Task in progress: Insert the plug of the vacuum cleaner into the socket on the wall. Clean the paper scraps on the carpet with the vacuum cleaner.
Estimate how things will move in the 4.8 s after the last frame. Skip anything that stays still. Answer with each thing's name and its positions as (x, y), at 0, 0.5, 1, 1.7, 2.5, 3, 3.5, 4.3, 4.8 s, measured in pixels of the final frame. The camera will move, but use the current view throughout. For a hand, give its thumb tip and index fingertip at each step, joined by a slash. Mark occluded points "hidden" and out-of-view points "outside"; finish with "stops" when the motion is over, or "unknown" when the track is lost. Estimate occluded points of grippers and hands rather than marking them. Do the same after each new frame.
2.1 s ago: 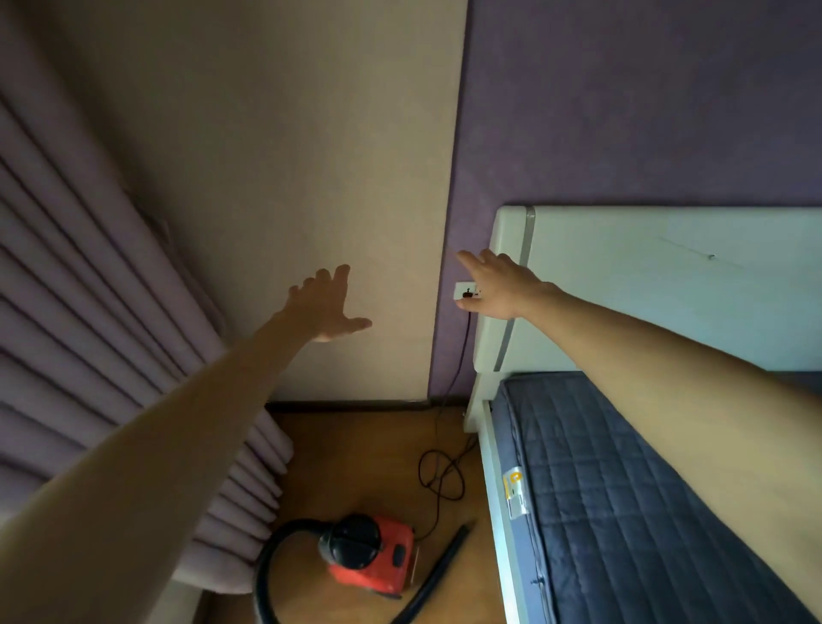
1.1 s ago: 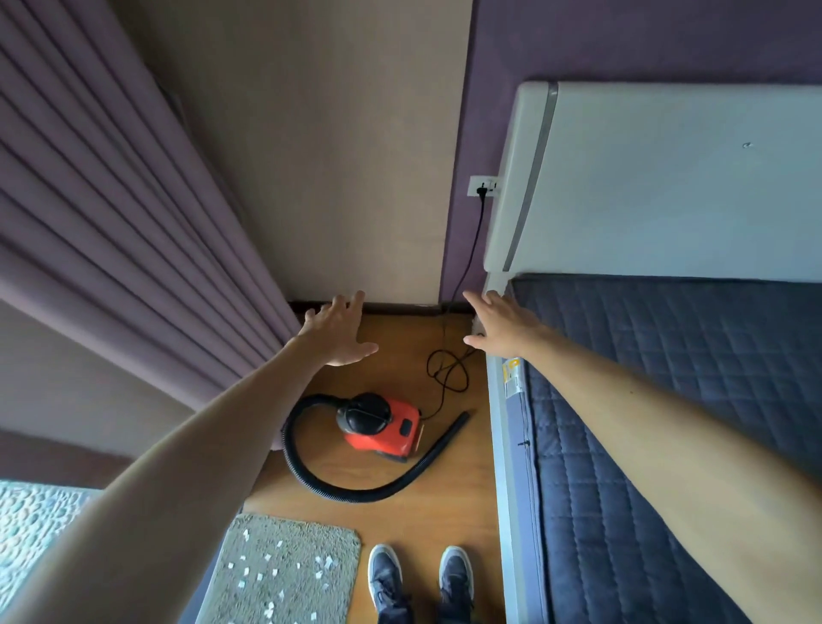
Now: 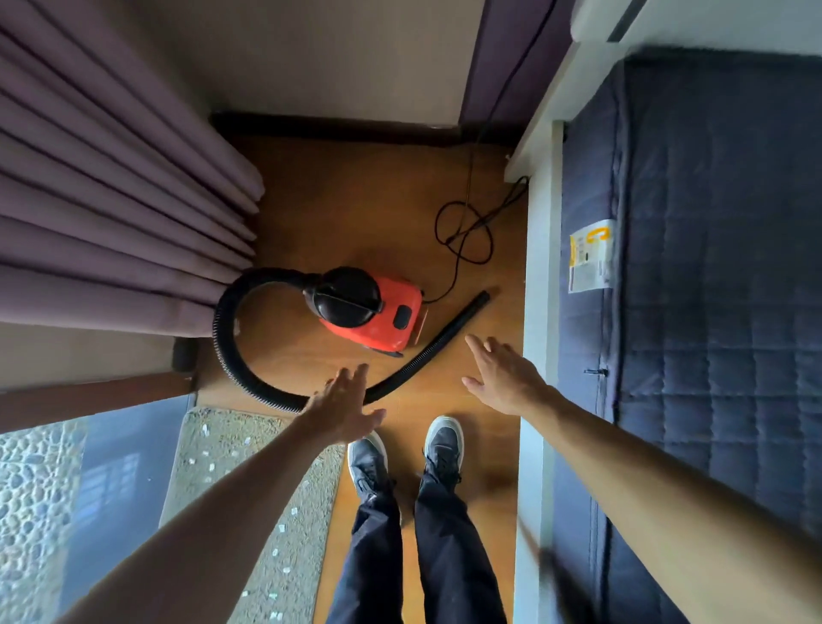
black ribbed vacuum cleaner hose with nozzle: (381, 389) (381, 389) (381, 389) (404, 382) (310, 346) (184, 380) (206, 440) (254, 503) (283, 492)
left hand: (386, 409)/(365, 360) (385, 394)/(371, 366) (396, 394)/(386, 371) (393, 399)/(390, 378) (324, 375)/(308, 353) (289, 413)/(261, 391) (270, 416)/(240, 415) (288, 486)/(233, 503) (297, 480)/(263, 487)
right hand: (462, 375)/(470, 332) (443, 381)/(450, 356) (431, 344)/(447, 349) (433, 339)/(449, 346) (305, 285)/(332, 247) (172, 393)/(92, 342) (178, 451)/(109, 442) (232, 504)/(217, 508) (254, 483)/(241, 468)

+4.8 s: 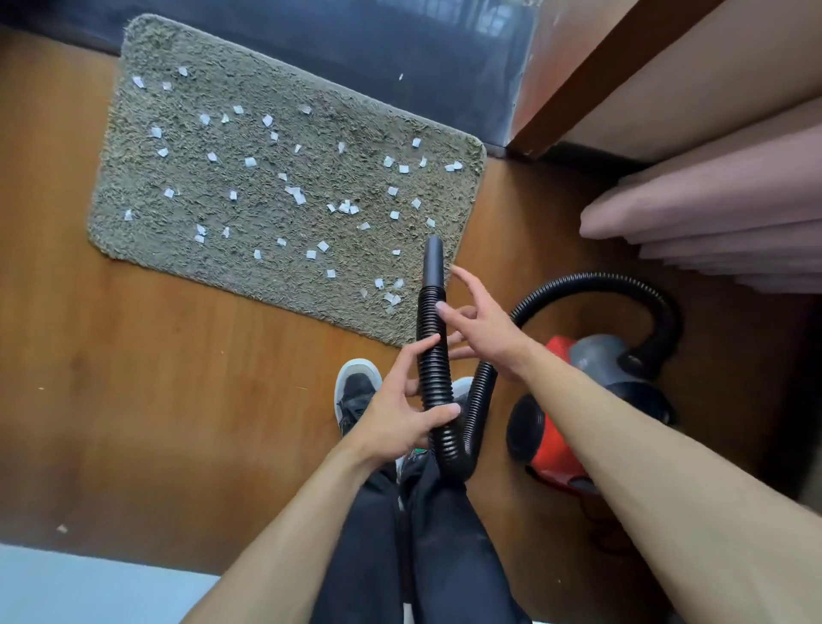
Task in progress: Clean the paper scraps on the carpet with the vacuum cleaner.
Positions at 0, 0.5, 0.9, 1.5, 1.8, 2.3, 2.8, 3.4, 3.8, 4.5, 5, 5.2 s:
black ribbed vacuum cleaner hose with nozzle: (434, 373) (464, 369) (480, 367) (493, 375) (486, 376) (457, 370) (425, 390) (387, 405) (388, 401) (385, 381) (365, 378) (368, 378)
left hand: (457, 407)/(443, 339) (482, 394)/(468, 331) (494, 385)/(483, 323) (502, 398)/(498, 337) (497, 402)/(491, 338) (475, 404)/(468, 338) (440, 416)/(434, 361) (402, 424)/(391, 378) (402, 420)/(393, 375) (395, 396)/(388, 352) (374, 393)/(367, 350) (378, 392)/(369, 348)
right hand: (436, 305)/(447, 272) (560, 456)/(572, 487) (584, 427)/(594, 469) (585, 428)/(600, 470) (545, 398)/(561, 386) (448, 311)/(449, 277) (415, 337)/(413, 303) (376, 359)/(376, 341) (377, 354)/(379, 336) (379, 333)/(383, 313) (359, 330)/(363, 309) (363, 330)/(365, 310)

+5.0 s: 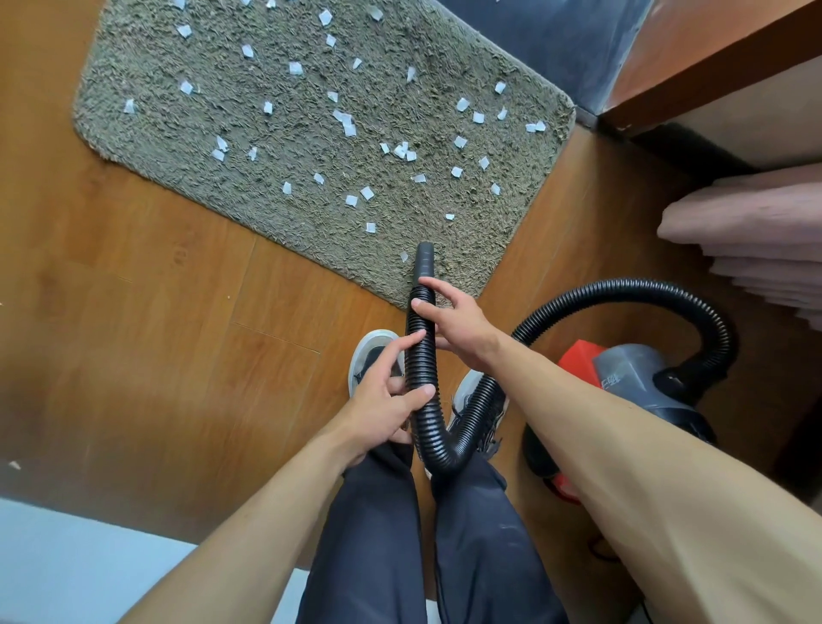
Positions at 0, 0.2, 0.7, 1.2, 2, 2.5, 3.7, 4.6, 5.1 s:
black ribbed vacuum cleaner hose with nozzle: (421, 364) (426, 365) (407, 369) (433, 369) (431, 378) (426, 337) (453, 324) (448, 290) (457, 271)
left hand: (433, 385)/(430, 331) (439, 385)/(433, 330) (421, 390)/(411, 336) (446, 392)/(442, 336) (447, 399)/(442, 343) (439, 358)/(436, 305) (471, 342)/(474, 285) (464, 305)/(466, 248) (474, 282)/(478, 226)
right hand: (413, 303)/(416, 278) (416, 304)/(418, 281) (392, 312)/(392, 287) (424, 311)/(426, 287) (422, 319)/(425, 295) (419, 278)/(422, 253) (442, 267)/(443, 242) (440, 233)/(440, 207) (448, 212)/(449, 185)

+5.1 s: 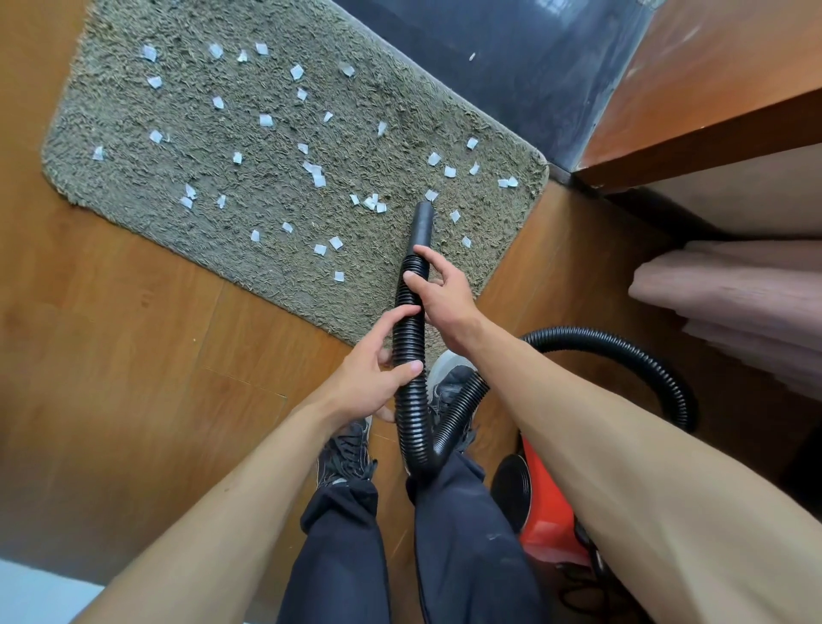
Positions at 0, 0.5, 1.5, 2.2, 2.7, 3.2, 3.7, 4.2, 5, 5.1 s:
black ribbed vacuum cleaner hose with nozzle: (408, 342) (419, 339) (436, 362) (480, 302) (493, 304) (455, 296) (458, 278) (468, 274) (459, 262) (458, 260)
left hand: (419, 361)/(425, 305) (430, 359)/(439, 302) (446, 382)/(465, 327) (493, 318)/(512, 268) (508, 322)/(522, 268) (468, 315)/(475, 257) (471, 295)/(478, 237) (479, 289)/(492, 234) (466, 278)/(477, 221) (466, 277)/(476, 220)
right hand: (405, 278)/(410, 248) (420, 277)/(425, 249) (445, 300)/(454, 276) (484, 243)/(495, 216) (496, 243)/(504, 218) (453, 235)/(456, 209) (456, 216)/(460, 188) (470, 213)/(476, 188) (461, 200)/(464, 174) (461, 197)/(465, 172)

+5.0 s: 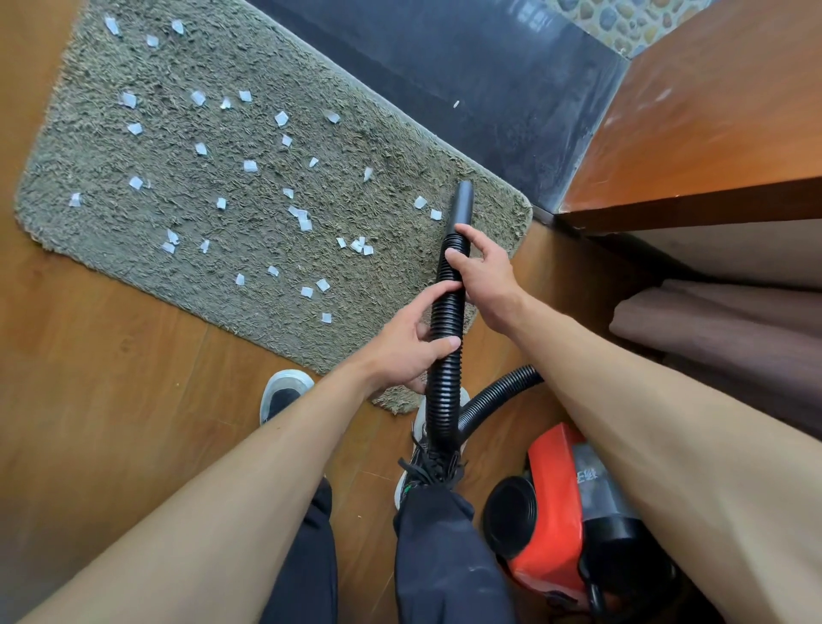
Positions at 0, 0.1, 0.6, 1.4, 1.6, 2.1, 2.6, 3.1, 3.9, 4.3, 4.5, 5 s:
black ribbed vacuum cleaner hose with nozzle: (447, 318) (446, 316) (435, 321) (418, 349) (404, 354) (419, 340) (397, 370) (340, 386) (328, 407) (324, 441) (323, 437) (319, 435)
left hand: (454, 340)/(464, 283) (454, 339)/(463, 281) (442, 344)/(452, 286) (425, 372)/(427, 312) (413, 377)/(412, 316) (426, 364)/(424, 302) (406, 398)/(401, 334) (343, 412)/(338, 350) (329, 436)/(323, 374) (329, 470)/(316, 406) (330, 465)/(314, 402) (322, 462)/(311, 401)
right hand: (448, 253)/(451, 226) (448, 251)/(452, 224) (437, 256)/(441, 229) (415, 284)/(418, 256) (399, 289)/(400, 260) (410, 278)/(409, 248) (390, 307)/(391, 278) (333, 320)/(338, 290) (319, 343)/(320, 313) (309, 376)/(308, 344) (307, 371)/(307, 339) (304, 369)/(305, 337)

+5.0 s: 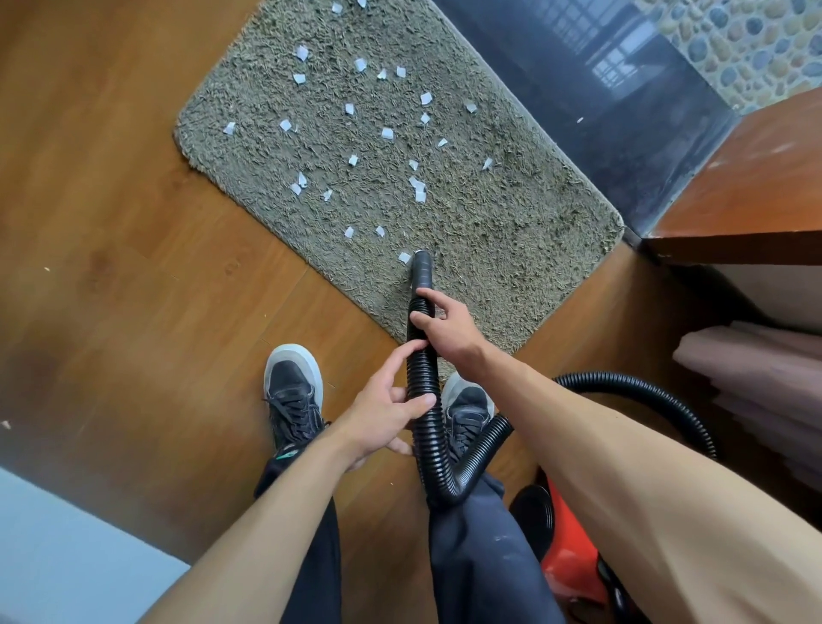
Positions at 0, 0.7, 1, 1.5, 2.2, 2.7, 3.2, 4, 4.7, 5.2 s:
black ribbed vacuum cleaner hose with nozzle: (423, 376) (401, 379) (417, 369) (416, 405) (387, 374) (369, 356) (323, 351) (298, 312) (281, 289) (313, 273)
left hand: (434, 394)/(431, 340) (409, 399)/(407, 343) (424, 391)/(425, 334) (426, 427)/(428, 369) (395, 394)/(389, 338) (374, 373)/(368, 318) (325, 365)/(317, 311) (296, 328)/(288, 274) (274, 307)/(271, 252) (305, 289)/(308, 234)
right hand: (414, 316)/(415, 290) (395, 319)/(398, 293) (415, 312)/(419, 286) (415, 345)/(418, 321) (379, 315)/(381, 288) (351, 298)/(356, 273) (310, 293)/(315, 267) (284, 255)/(290, 230) (272, 232)/(280, 207) (316, 218)/(325, 194)

